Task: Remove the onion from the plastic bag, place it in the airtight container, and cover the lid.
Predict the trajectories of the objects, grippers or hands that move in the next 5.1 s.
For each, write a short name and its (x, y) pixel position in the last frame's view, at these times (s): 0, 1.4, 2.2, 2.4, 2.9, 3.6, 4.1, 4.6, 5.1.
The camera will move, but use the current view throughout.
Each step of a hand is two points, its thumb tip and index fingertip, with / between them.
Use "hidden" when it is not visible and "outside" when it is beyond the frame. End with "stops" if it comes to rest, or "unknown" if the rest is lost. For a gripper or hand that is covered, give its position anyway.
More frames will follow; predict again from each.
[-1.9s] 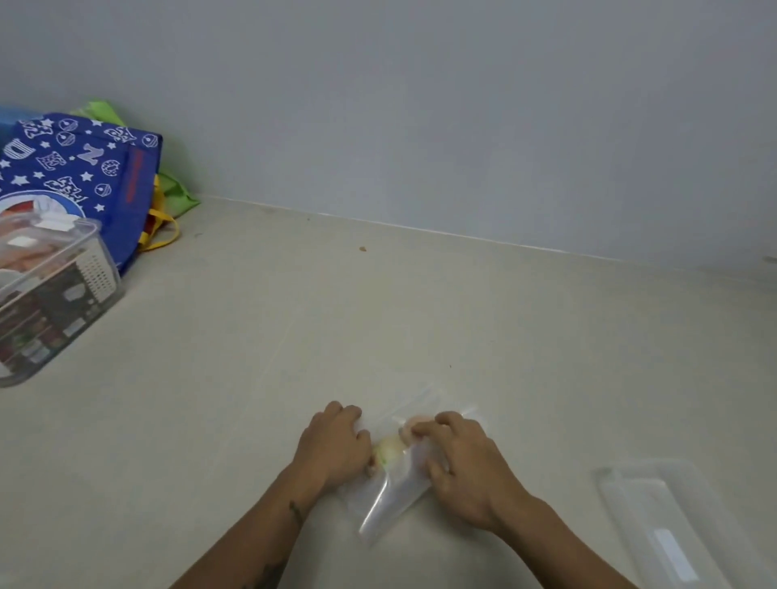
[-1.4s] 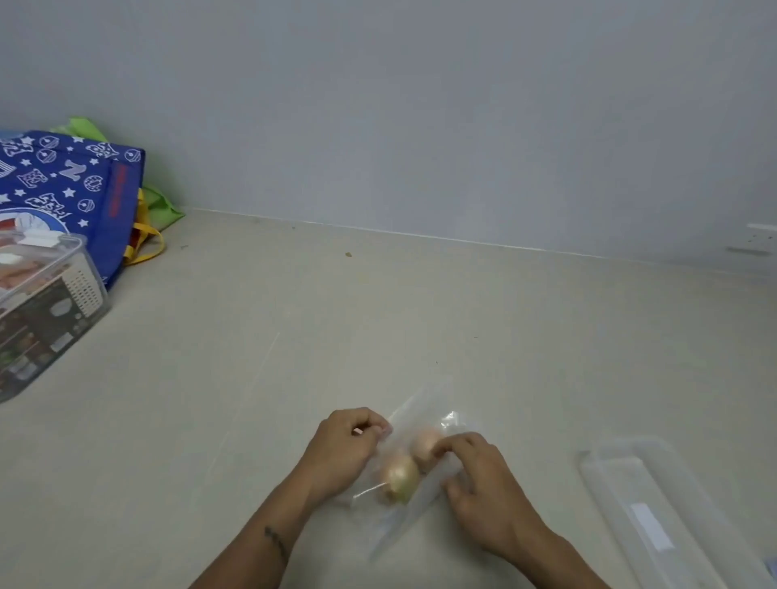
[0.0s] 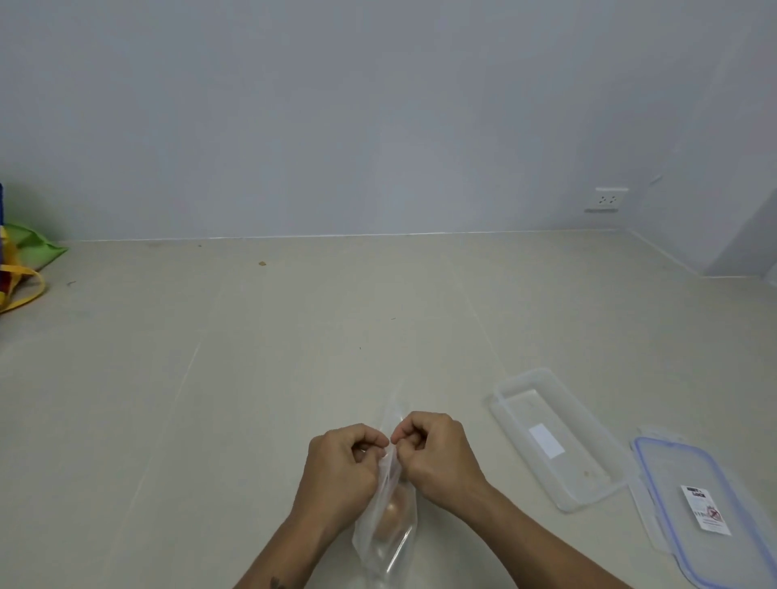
clear plastic bag: (388, 500) (415, 484) (414, 462) (414, 464) (420, 481) (336, 438) (314, 435) stops
orange-brown onion: (393, 504) (413, 473) (524, 404) (518, 403) (538, 413) stops
golden yellow onion: (386, 522) (415, 501) (414, 487) (414, 486) (409, 495) (563, 438) (559, 456) stops
blue-rimmed container lid: (704, 510) (704, 510) (704, 510) (704, 510) (704, 510) (704, 510) (704, 510) (704, 510) (730, 524)
left hand: (374, 452)/(393, 448) (363, 428)/(381, 423) (375, 423)/(386, 417) (369, 425)/(382, 419) (373, 430)/(388, 416) (273, 417)/(289, 409) (413, 434)/(444, 433) (711, 524)/(713, 497) (716, 539)/(679, 493)
right hand: (408, 446)/(394, 449) (404, 450)/(391, 431) (528, 404)/(525, 389) (521, 396)/(514, 376) (405, 506)/(396, 473) (566, 446)/(569, 426) (589, 458)/(580, 430) (753, 529)/(742, 481) (766, 533)/(753, 492)

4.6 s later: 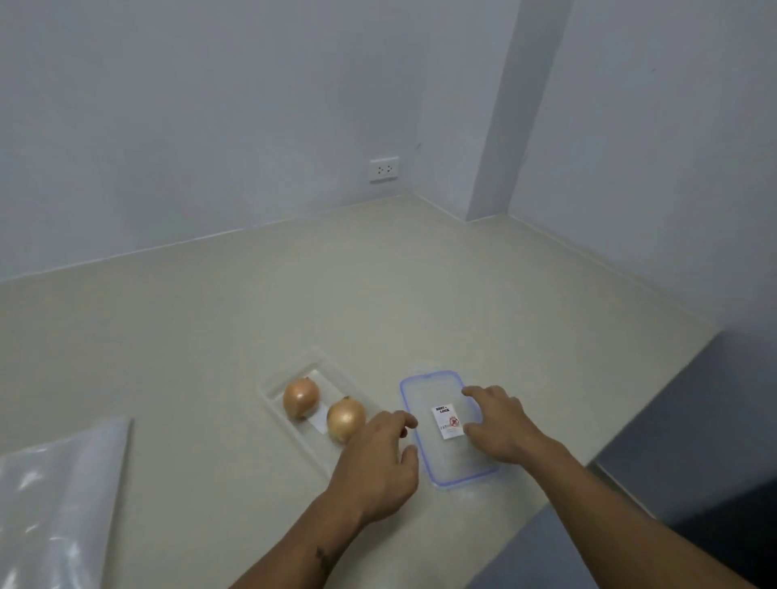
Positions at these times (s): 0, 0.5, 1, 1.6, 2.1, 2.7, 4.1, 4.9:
clear plastic container: (321, 413) (321, 413) (321, 413) (321, 413) (321, 413) (329, 420) (330, 416) (337, 410)
blue-rimmed container lid: (447, 427) (460, 426) (393, 363) (332, 400) (328, 400) (327, 403) (328, 400) (333, 394)
left hand: (411, 443)/(418, 417) (442, 446)/(425, 417) (350, 381)/(335, 351) (295, 441)/(270, 412) (292, 438)/(269, 413) (301, 424)/(291, 424) (296, 416)/(296, 398) (300, 403)/(303, 389)
right hand: (468, 425)/(465, 388) (482, 422)/(476, 393) (421, 346)/(407, 321) (364, 381)/(343, 356) (357, 377)/(337, 352) (357, 385)/(341, 375) (359, 410)/(357, 403) (350, 378)/(359, 385)

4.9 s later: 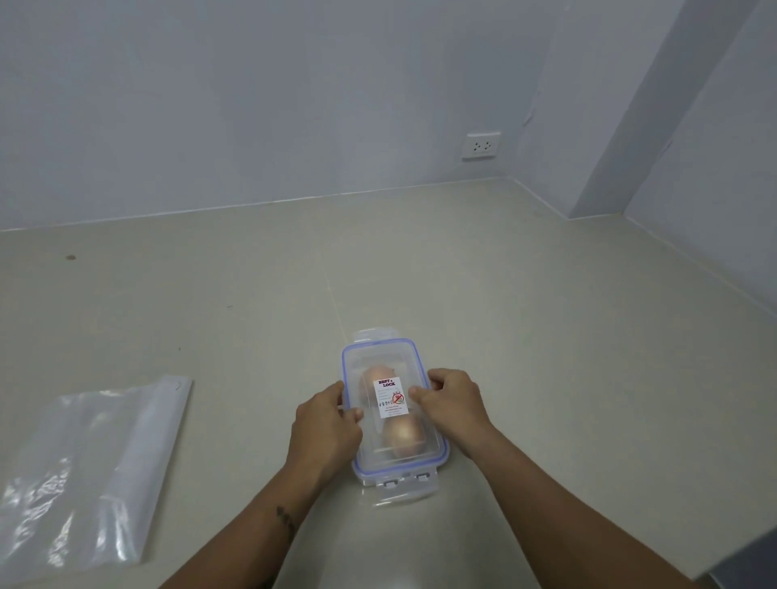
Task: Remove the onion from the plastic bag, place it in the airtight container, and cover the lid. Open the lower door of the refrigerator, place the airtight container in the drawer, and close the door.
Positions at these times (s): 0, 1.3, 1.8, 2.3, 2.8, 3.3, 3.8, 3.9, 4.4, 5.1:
orange-brown onion: (378, 383) hidden (443, 485) (441, 492) (434, 484) (405, 504) (406, 500) (406, 501) (361, 536) hidden
golden yellow onion: (403, 434) (413, 460) (390, 488) (394, 494) (385, 471) (351, 490) (355, 491) (354, 491) hidden hidden
clear plastic container: (392, 419) (414, 441) (422, 471) (420, 471) (420, 464) (395, 478) (394, 475) (392, 474) (355, 505) (369, 504)
blue-rimmed container lid: (392, 406) (414, 426) (422, 460) (420, 461) (420, 453) (395, 469) (393, 466) (391, 467) (351, 502) (370, 512)
left hand: (355, 409)/(360, 392) (381, 458)/(367, 410) (356, 434)/(362, 424) (370, 490)/(363, 462) (371, 484)/(376, 444) (335, 484)/(345, 458) (333, 499)/(329, 458) (333, 508)/(323, 455) (333, 539)/(342, 499) unknown
right hand: (415, 391)/(423, 402) (417, 399)/(436, 355) (447, 449)/(484, 424) (447, 452)/(485, 430) (445, 449)/(485, 439) (426, 475)/(461, 458) (426, 471)/(455, 448) (423, 477)/(454, 437) (431, 556)/(449, 479) unknown

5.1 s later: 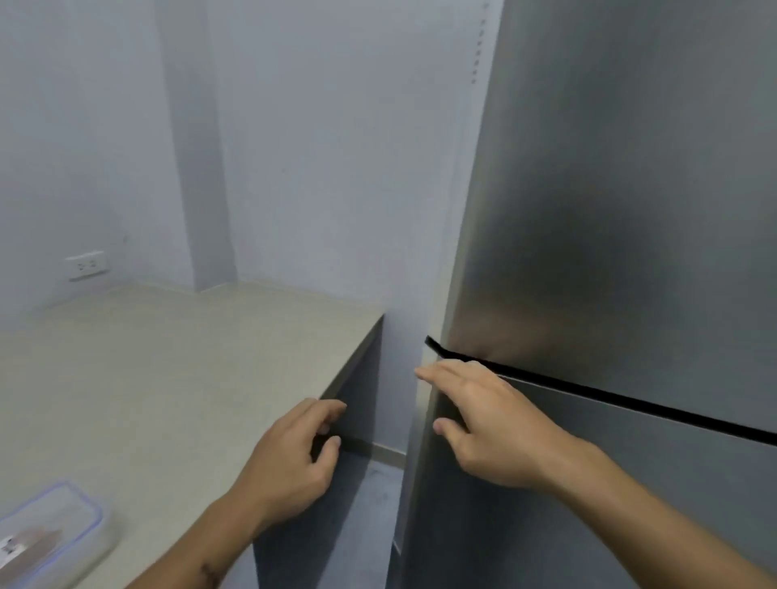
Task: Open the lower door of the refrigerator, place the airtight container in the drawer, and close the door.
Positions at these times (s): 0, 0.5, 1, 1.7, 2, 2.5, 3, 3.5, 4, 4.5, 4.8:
clear plastic container: (49, 549) (49, 549) (49, 549) (49, 549) (49, 549) (49, 549) (49, 549) (49, 549) (49, 549) (49, 549) (17, 580)
blue-rimmed container lid: (34, 534) (34, 534) (34, 534) (34, 534) (34, 534) (34, 534) (34, 534) (34, 534) (34, 534) (34, 534) outside
lower refrigerator door: (583, 510) (583, 510) outside hidden hidden hidden hidden hidden hidden hidden hidden
left hand: (336, 439)/(347, 409) (440, 408)/(445, 354) (437, 424)/(429, 357) outside outside unknown
right hand: (434, 415)/(416, 361) (513, 424)/(494, 368) (487, 410)/(496, 364) outside unknown

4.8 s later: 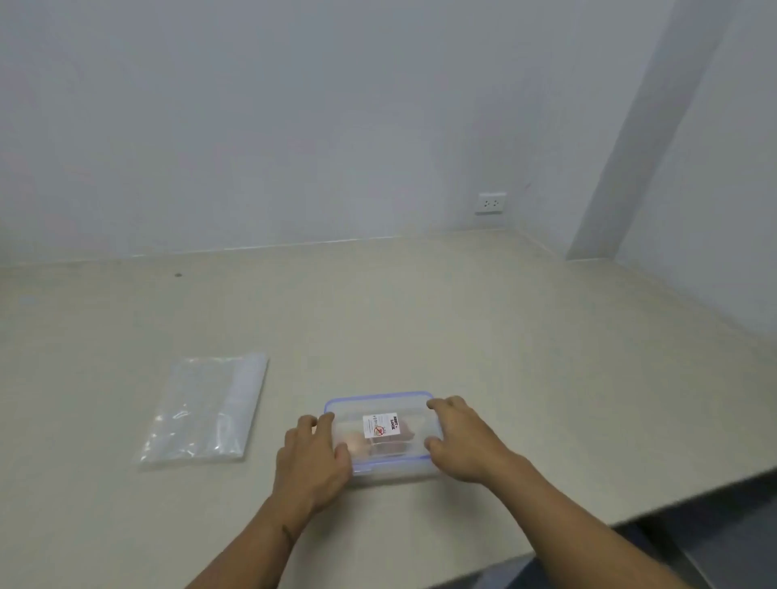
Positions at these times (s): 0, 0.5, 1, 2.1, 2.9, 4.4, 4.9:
orange-brown onion: (396, 434) (405, 453) outside hidden hidden hidden hidden
golden yellow onion: (356, 444) (356, 451) outside outside hidden hidden hidden
clear plastic container: (384, 442) (388, 462) outside outside outside outside outside
blue-rimmed container lid: (382, 427) (389, 446) outside outside outside outside outside
left hand: (340, 441)/(329, 411) (353, 454)/(341, 421) outside outside outside unknown
right hand: (430, 435)/(432, 399) (424, 468)/(439, 427) outside outside outside unknown

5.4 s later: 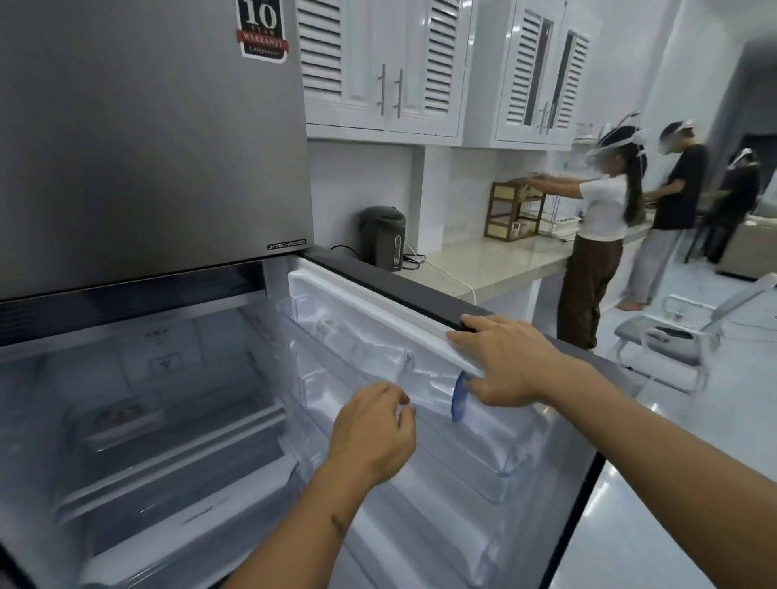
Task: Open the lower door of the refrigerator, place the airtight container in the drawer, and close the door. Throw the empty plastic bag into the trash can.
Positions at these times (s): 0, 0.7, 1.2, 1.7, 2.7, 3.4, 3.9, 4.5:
lower refrigerator door: (443, 425) (150, 491) (72, 481) (93, 386) (21, 369) hidden hidden hidden
left hand: (409, 403)/(407, 403) (39, 495)/(78, 464) outside outside outside unknown
right hand: (463, 388)/(450, 337) (133, 450)/(124, 413) outside outside outside unknown

